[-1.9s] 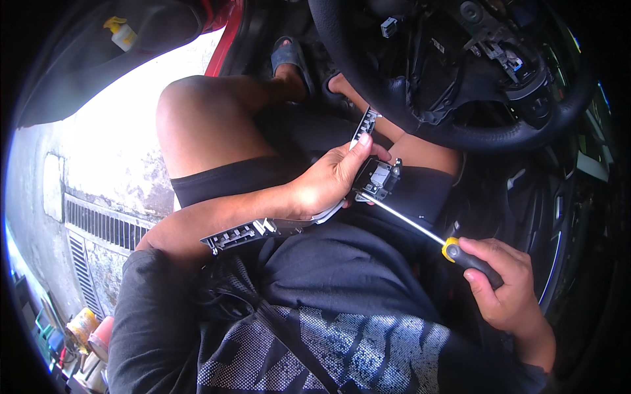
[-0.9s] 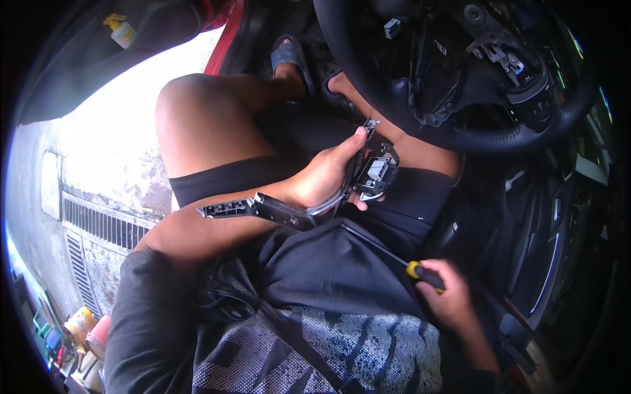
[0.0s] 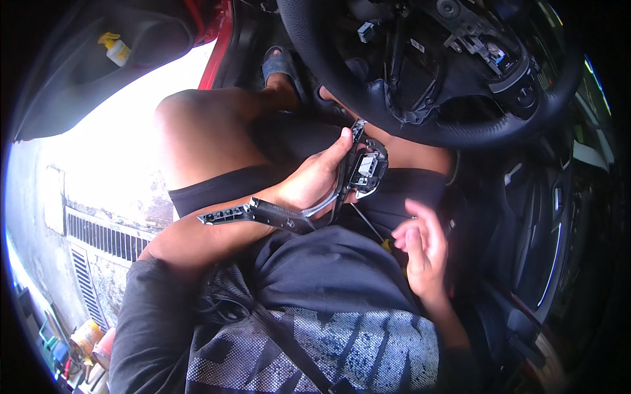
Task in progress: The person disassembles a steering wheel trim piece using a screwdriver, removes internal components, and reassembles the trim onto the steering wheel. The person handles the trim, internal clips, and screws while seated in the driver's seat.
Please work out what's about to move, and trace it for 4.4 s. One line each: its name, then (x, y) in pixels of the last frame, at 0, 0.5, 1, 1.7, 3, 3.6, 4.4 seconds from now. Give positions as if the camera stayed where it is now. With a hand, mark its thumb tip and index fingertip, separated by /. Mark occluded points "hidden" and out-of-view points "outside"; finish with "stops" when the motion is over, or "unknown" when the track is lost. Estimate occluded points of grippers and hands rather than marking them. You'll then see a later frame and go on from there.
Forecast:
black and silver steering wheel trim: (307, 215) (315, 232) (316, 234) (316, 217) (307, 224) (308, 225) (302, 212)
black and grey switch module: (368, 168) (382, 193) (384, 201) (381, 186) (368, 184) (362, 188) (361, 167)
left hand: (343, 130)/(375, 155) (371, 157)/(381, 178) (376, 168)/(381, 184) (363, 163)/(375, 167) (353, 179)/(361, 178) (345, 182)/(363, 178) (346, 149)/(353, 155)
right hand: (403, 227)/(404, 202) (369, 189)/(372, 171) (372, 197)/(376, 176) (383, 196)/(394, 155) (360, 199)/(380, 151) (350, 207)/(384, 148) (367, 175)/(383, 139)

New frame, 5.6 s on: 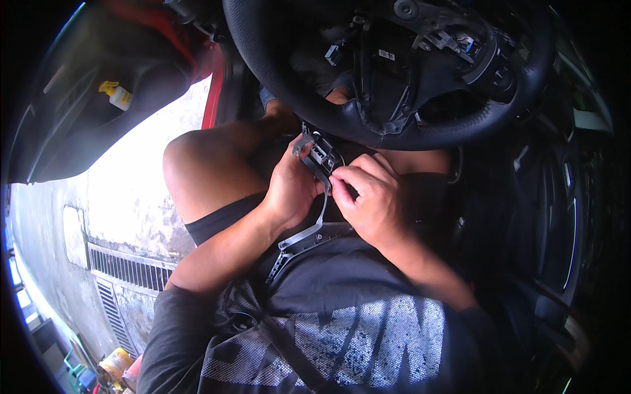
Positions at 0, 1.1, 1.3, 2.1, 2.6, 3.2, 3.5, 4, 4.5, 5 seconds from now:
yellow and black screwdriver: (389, 250) (389, 250) (389, 250) (399, 250) (452, 237) (374, 171) (379, 161) (390, 154) (375, 168) (376, 193)
black and silver steering wheel trim: (318, 229) (323, 229) (325, 225) (296, 211) (286, 221) (286, 223) (286, 224) (285, 226) (296, 229) (302, 239)
black and grey switch module: (321, 159) (330, 160) (331, 156) (315, 147) (315, 154) (322, 159) (324, 159) (324, 161) (338, 175) (345, 193)
left hand: (301, 140)/(324, 139) (311, 149)/(322, 137) (311, 148)/(322, 136) (285, 126)/(313, 136) (284, 116)/(321, 129) (291, 125)/(330, 138) (293, 125)/(331, 140) (294, 126)/(332, 140) (312, 142)/(341, 161) (321, 164)/(349, 181)
right hand: (339, 180)/(340, 175) (348, 183)/(347, 177) (356, 186)/(356, 178) (417, 279)/(426, 255) (509, 270)/(505, 222) (498, 171)/(477, 101) (495, 146)/(469, 92) (492, 131)/(466, 85) (456, 134)/(455, 124) (428, 176)/(447, 173)

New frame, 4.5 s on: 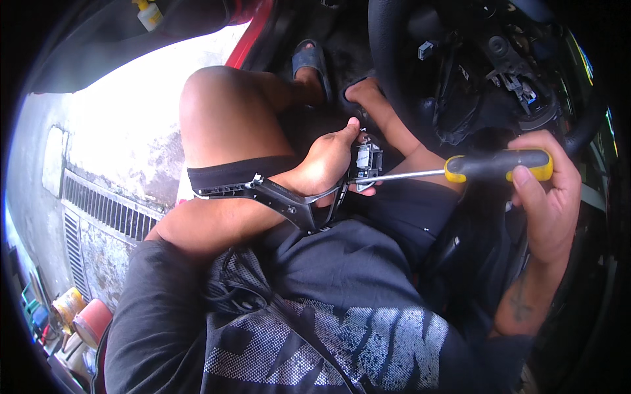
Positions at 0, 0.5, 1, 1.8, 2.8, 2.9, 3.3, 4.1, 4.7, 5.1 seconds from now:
yellow and black screwdriver: (454, 170) (442, 193) (443, 202) (433, 219) (422, 188) (417, 187) (409, 184) (428, 236) (381, 220) hidden
black and silver steering wheel trim: (308, 203) (310, 215) (306, 213) (310, 222) (311, 204) (311, 204) (309, 205) (305, 205) (308, 209) (321, 222)
black and grey switch module: (367, 161) (367, 180) (363, 179) (365, 197) (363, 166) (363, 166) (358, 168) (365, 163) (372, 170) (385, 189)
left hand: (352, 119)/(372, 148) (352, 144)/(373, 169) (351, 144)/(371, 170) (358, 157)/(376, 186) (345, 113)/(372, 151) (345, 113)/(372, 151) (341, 118)/(366, 154) (350, 111)/(378, 141) (359, 110)/(389, 127) (358, 119)/(397, 134)
right hand: (517, 168)/(512, 158) (481, 192)/(490, 194) (491, 224)/(489, 198) (460, 234)/(448, 224) (440, 196)/(441, 188) (436, 190)/(436, 184) (423, 188)/(427, 187) (434, 241)/(444, 240) (381, 229)/(389, 211) (378, 224)/(408, 183)

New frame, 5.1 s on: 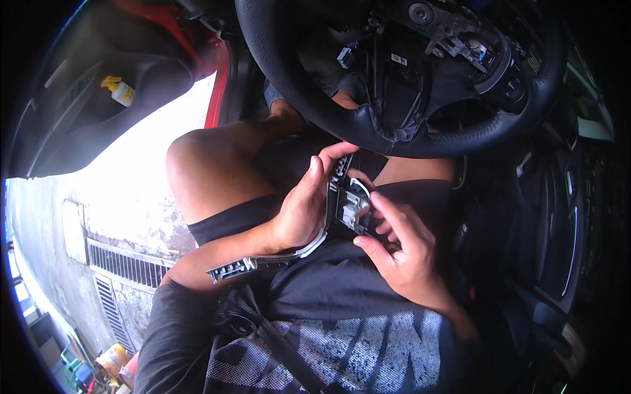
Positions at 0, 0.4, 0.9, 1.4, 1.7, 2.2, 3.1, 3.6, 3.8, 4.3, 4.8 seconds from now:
black and silver steering wheel trim: (301, 252) (303, 256) (301, 262) (303, 265) (305, 258) (293, 258) (298, 259) (295, 259) (293, 261) (296, 257) (299, 260)
black and grey switch module: (355, 207) (354, 207) (352, 211) (351, 215) (342, 207) (335, 212) (335, 215) (334, 216) (334, 214) (343, 214) (349, 216)
small screw: hidden hidden hidden hidden hidden hidden (422, 230) (421, 230) (419, 229) (429, 217) (347, 198)
left hand: (307, 151)/(358, 149) (322, 174)/(363, 161) (358, 248)/(362, 166) (358, 244)/(366, 169) (347, 236)/(356, 146) (326, 235)/(351, 146) (327, 239)/(348, 146) (327, 242)/(349, 146) (330, 241)/(350, 147) (348, 242)/(360, 153) (349, 238)/(362, 153)
right hand: (359, 241)/(376, 195) (356, 242)/(368, 194) (357, 248)/(368, 200) (353, 253)/(365, 203) (362, 258)/(386, 197) (414, 237)/(415, 222) (425, 237)/(427, 225) (431, 232)/(432, 228) (426, 231)/(430, 228) (431, 221)/(431, 218) (358, 198)/(355, 195)

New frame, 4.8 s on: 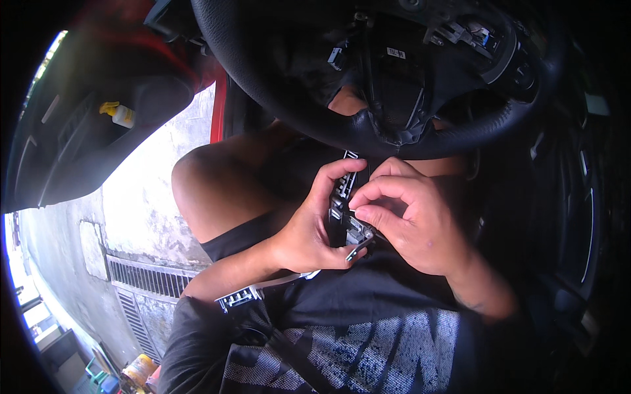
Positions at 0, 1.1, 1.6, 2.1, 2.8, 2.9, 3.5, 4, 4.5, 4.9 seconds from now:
yellow and black screwdriver: hidden hidden hidden hidden hidden hidden (421, 260) (453, 280) stops
left hand: (358, 248)/(363, 162) (369, 253)/(373, 168) (365, 251)/(367, 162) (364, 249)/(363, 158) (365, 255)/(364, 160) (363, 258)/(365, 164) (364, 252)/(367, 160) (367, 254)/(376, 170) (364, 255)/(375, 171) (363, 255)/(378, 177)
right hand: (362, 209)/(358, 207) (370, 217)/(366, 208) (371, 209)/(358, 202) (364, 216)/(359, 212) (367, 215)/(368, 198) (390, 209)/(393, 193) (442, 274)/(440, 253) (461, 295)/(470, 271) stops

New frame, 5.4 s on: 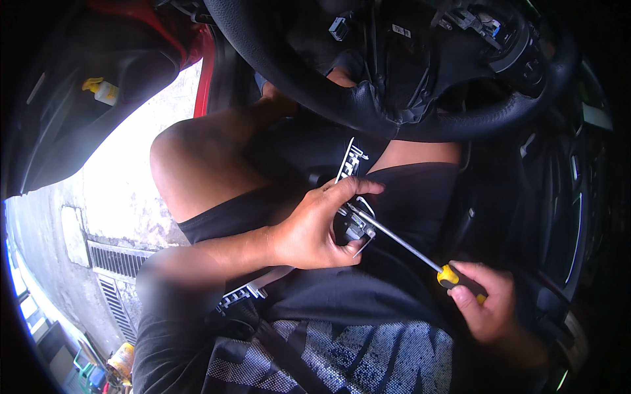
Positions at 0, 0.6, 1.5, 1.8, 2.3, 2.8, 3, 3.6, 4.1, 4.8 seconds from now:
yellow and black screwdriver: (446, 275) (453, 269) (447, 265) (441, 274) (449, 263) (445, 263) (444, 260) (445, 262) (452, 263) (478, 256)
black and silver steering wheel trim: (296, 268) (296, 266) (298, 266) (299, 265) (300, 265) (301, 263) (301, 262) (300, 263) (303, 264) (306, 260)
black and grey switch module: (354, 225) (360, 218) (361, 219) (361, 218) (363, 219) (360, 213) (359, 212) (357, 213) (359, 212) (353, 205)
left hand: (356, 243)/(377, 189) (360, 237)/(362, 137) (359, 235)/(366, 138) (360, 237)/(368, 140) (359, 236)/(371, 144) (356, 232)/(367, 139) (355, 230)/(365, 139) (360, 233)/(363, 177) (362, 230)/(354, 182) (359, 225)/(348, 186)
right hand: (453, 291)/(454, 264) (470, 285)/(474, 268) (465, 283)/(466, 263) (461, 294)/(454, 271) (485, 265)/(464, 262) (457, 294)/(471, 269) (480, 274)/(467, 264) (461, 287)/(463, 261) (463, 278)/(467, 265) (488, 283)/(499, 252)

